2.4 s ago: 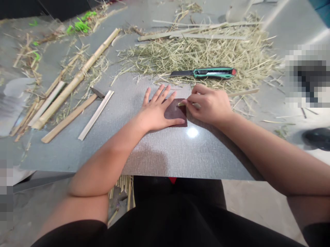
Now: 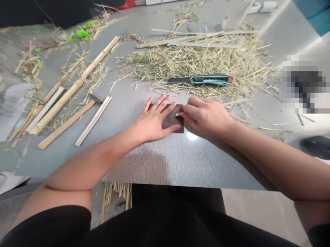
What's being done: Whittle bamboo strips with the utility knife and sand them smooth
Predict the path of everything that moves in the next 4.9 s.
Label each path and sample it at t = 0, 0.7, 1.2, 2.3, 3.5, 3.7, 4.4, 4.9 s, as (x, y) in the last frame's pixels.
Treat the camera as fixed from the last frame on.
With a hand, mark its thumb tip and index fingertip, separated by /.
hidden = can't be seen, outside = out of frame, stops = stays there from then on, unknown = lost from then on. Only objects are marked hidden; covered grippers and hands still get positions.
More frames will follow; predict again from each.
short flat bamboo strip: (212, 108) (212, 99) (208, 104) (214, 105) (220, 96) (214, 102) (195, 119) (192, 119)
left hand: (179, 126)/(176, 102) (181, 126)/(172, 100) (180, 125)/(171, 98) (179, 124)/(170, 98) (180, 124)/(171, 98) (180, 125)/(172, 98) (189, 136)/(194, 122) (191, 143)/(190, 131)
right hand: (183, 113)/(187, 114) (187, 106)/(187, 110) (185, 107)/(185, 111) (191, 106)/(189, 107) (188, 109)/(189, 110) (187, 108)/(188, 109) (189, 126)/(191, 117) (199, 117)/(189, 109)

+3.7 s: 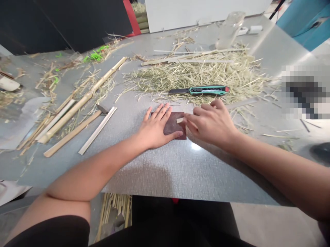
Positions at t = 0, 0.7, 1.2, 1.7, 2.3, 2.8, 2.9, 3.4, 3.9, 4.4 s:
short flat bamboo strip: (214, 110) (195, 126) (191, 126) (178, 124) (171, 138) (168, 138) (168, 138) (169, 134) (180, 158) (172, 140)
teal and black utility knife: (202, 91) (202, 91) (202, 91) (199, 92) (205, 84) (237, 74) (231, 83) (205, 123) (208, 107) (208, 131)
left hand: (182, 133)/(173, 107) (191, 144)/(194, 129) (192, 150)/(191, 138) (185, 131)/(172, 143) (187, 126)/(182, 141) (186, 127)/(173, 139) (186, 131)/(172, 140) (185, 141)/(170, 148) (188, 164)/(173, 163) (184, 148)/(177, 151)
right hand: (188, 117)/(189, 118) (189, 133)/(190, 123) (198, 123)/(188, 117) (205, 93)/(202, 88) (207, 91)/(211, 89) (224, 81)/(225, 71) (217, 86)/(217, 76) (199, 131)/(202, 129) (199, 118)/(207, 117) (204, 148)/(205, 132)

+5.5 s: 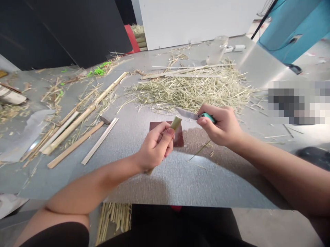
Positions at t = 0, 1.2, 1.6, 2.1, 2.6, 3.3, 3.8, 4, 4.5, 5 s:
short flat bamboo strip: (165, 141) (165, 141) (173, 150) (165, 141) (168, 142) (164, 140) (171, 144) (166, 138) (162, 135) (166, 146)
teal and black utility knife: (203, 117) (195, 124) (214, 96) (195, 123) (213, 99) (195, 124) (204, 108) (202, 118) (200, 120) (197, 136)
left hand: (176, 130)/(172, 141) (178, 128)/(173, 139) (184, 143)/(173, 153) (177, 130)/(173, 139) (179, 135)/(171, 145) (178, 131)/(169, 142) (181, 145)/(171, 152) (178, 135)/(170, 141) (163, 131)/(167, 141) (176, 154)/(172, 151)
right hand: (193, 123)/(201, 123) (184, 129)/(200, 126) (200, 97)/(214, 110) (184, 127)/(199, 126) (202, 96)/(215, 109) (184, 127)/(201, 125) (196, 109)/(207, 119) (200, 114)/(205, 123) (196, 123)/(198, 128) (193, 146)/(193, 143)

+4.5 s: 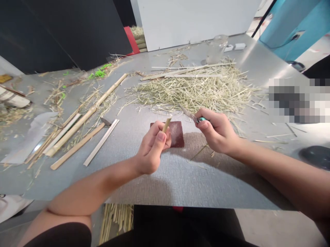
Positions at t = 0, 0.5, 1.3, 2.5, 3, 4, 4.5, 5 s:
short flat bamboo strip: (162, 136) (166, 147) (170, 151) (164, 150) (168, 153) (170, 152) (165, 147) (175, 164)
teal and black utility knife: (200, 120) (198, 136) (200, 145) (199, 124) (207, 106) (204, 113) (198, 129) (198, 125)
left hand: (163, 132)/(168, 142) (176, 155)/(173, 152) (178, 159)/(178, 154) (179, 132)/(174, 147) (182, 138)/(173, 153) (185, 145)/(172, 159) (182, 135)/(173, 148) (189, 156)/(171, 170)
right hand: (195, 124)/(198, 128) (193, 147)/(193, 143) (198, 164)/(195, 149) (188, 132)/(207, 125) (193, 110)/(209, 117) (189, 115)/(205, 120) (190, 139)/(201, 129) (191, 134)/(201, 129)

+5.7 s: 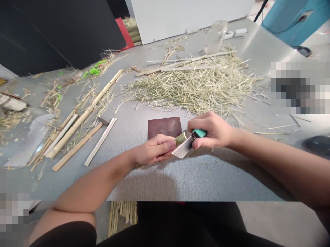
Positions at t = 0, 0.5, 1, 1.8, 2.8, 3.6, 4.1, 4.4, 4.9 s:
short flat bamboo strip: (164, 149) (163, 149) (161, 144) (174, 164) (174, 130) (198, 119) (202, 119) stops
teal and black utility knife: (195, 136) (196, 133) (205, 112) (200, 112) (210, 104) stops
left hand: (182, 142)/(165, 156) (181, 143)/(171, 155) (178, 133)/(164, 145) (190, 164)/(175, 168) (175, 129)/(179, 129) (179, 143)/(172, 115) (177, 142)/(172, 114) (176, 143)/(174, 113) (177, 145)/(174, 113)
right hand: (192, 154)/(196, 137) (191, 152)/(200, 133) (198, 106)/(211, 115) (192, 106)/(208, 117) (173, 141)/(181, 137) (186, 118)/(186, 118) (188, 116)/(189, 116) (188, 116)/(187, 115) (189, 117)/(191, 120)

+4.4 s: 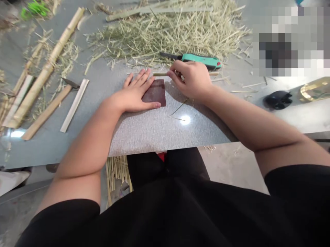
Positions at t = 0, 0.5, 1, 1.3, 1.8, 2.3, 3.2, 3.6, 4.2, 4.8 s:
short flat bamboo strip: (186, 76) (187, 78) (184, 83) (184, 79) (185, 81) (184, 86) (189, 81) (192, 79) (192, 79) (192, 83)
left hand: (159, 106)/(157, 75) (160, 108)/(156, 74) (163, 107)/(156, 77) (160, 97)/(157, 76) (163, 100)/(155, 71) (148, 84)/(148, 62) (164, 102)/(155, 75) stops
right hand: (170, 72)/(170, 75) (171, 75)/(174, 81) (168, 86)/(174, 88) (169, 79)/(177, 83) (168, 82)/(174, 87) (164, 97)/(165, 96) (171, 85)/(180, 87) stops

